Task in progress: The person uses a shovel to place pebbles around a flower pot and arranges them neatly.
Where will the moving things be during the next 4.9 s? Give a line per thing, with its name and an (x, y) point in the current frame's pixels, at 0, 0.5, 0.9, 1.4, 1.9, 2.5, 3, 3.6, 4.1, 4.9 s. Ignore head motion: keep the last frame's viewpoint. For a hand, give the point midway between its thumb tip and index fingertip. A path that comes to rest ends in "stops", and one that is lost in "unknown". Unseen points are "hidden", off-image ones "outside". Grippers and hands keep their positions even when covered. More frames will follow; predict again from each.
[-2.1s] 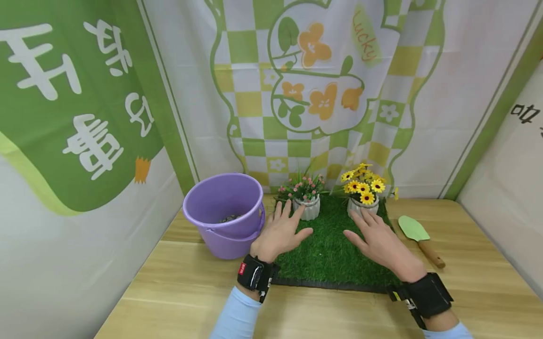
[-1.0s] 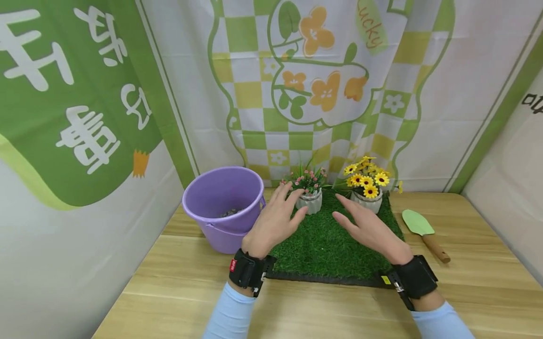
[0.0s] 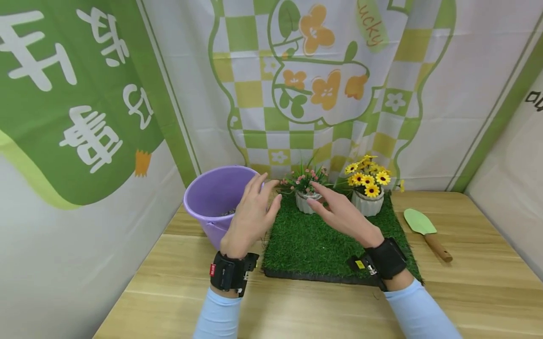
left hand: (271, 189) (250, 183) (237, 179) (221, 178) (195, 178) (179, 181) (178, 186) (179, 189) (180, 187) (180, 197)
right hand: (302, 192) (291, 184) (285, 183) (280, 182) (276, 185) (271, 186) (267, 187) (259, 185) (255, 184) (254, 183)

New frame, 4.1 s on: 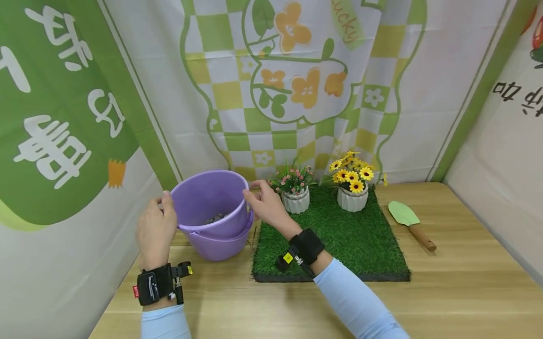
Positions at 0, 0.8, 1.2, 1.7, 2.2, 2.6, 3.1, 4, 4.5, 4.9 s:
left hand: (158, 196) (159, 207) (161, 206) (163, 208) (163, 207) (163, 209) (159, 208) (162, 207) (167, 210) (170, 213)

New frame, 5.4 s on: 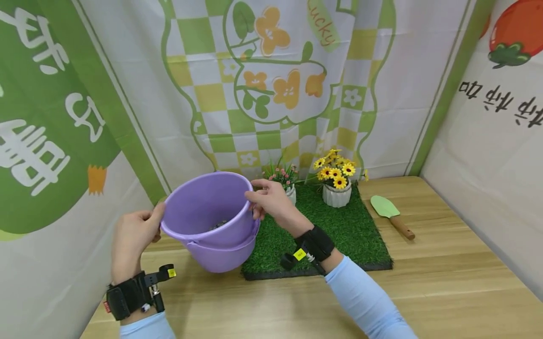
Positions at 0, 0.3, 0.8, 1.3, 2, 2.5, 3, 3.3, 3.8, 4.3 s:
purple plastic bucket of pebbles: (211, 221) (214, 222) (223, 225) (227, 230) (233, 234) (234, 239) stops
left hand: (159, 218) (164, 218) (172, 221) (178, 222) (183, 224) (187, 227) (184, 230) (188, 226) (193, 221) (191, 221)
right hand: (241, 188) (245, 190) (254, 193) (260, 199) (267, 205) (269, 211) (267, 214) (267, 215) (277, 208) (289, 206)

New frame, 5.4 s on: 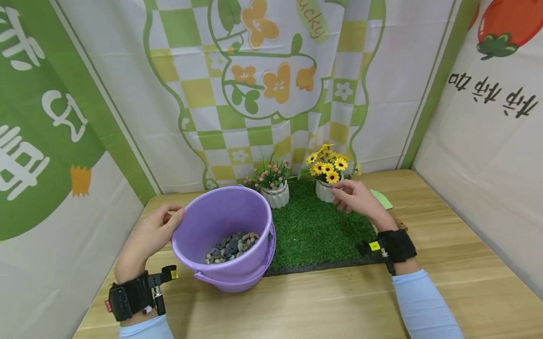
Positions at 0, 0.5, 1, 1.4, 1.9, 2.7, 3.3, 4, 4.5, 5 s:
right hand: (322, 190) (330, 188) (339, 187) (346, 187) (352, 189) (366, 195) (371, 199) (376, 204) (377, 212) (375, 212)

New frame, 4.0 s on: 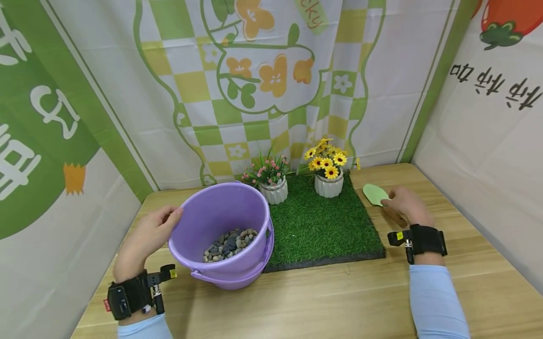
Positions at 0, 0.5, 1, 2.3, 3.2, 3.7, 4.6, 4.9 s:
green shovel with wooden handle: (384, 204) (384, 204) (384, 204) (383, 205) (385, 204) (387, 200) (379, 192) (376, 190)
right hand: (375, 199) (376, 207) (374, 207) (373, 212) (376, 209) (375, 207) (368, 198) (364, 197)

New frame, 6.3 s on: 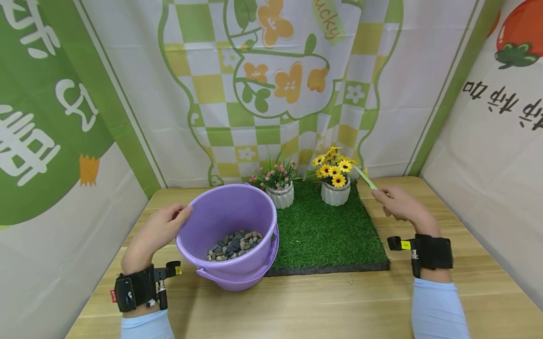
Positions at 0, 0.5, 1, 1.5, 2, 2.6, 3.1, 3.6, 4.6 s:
green shovel with wooden handle: (376, 189) (375, 187) (373, 188) (369, 190) (363, 193) (353, 195) (340, 194) (329, 193) (307, 194)
right hand: (365, 197) (364, 195) (363, 196) (358, 198) (353, 201) (344, 204) (334, 203) (323, 201) (306, 200)

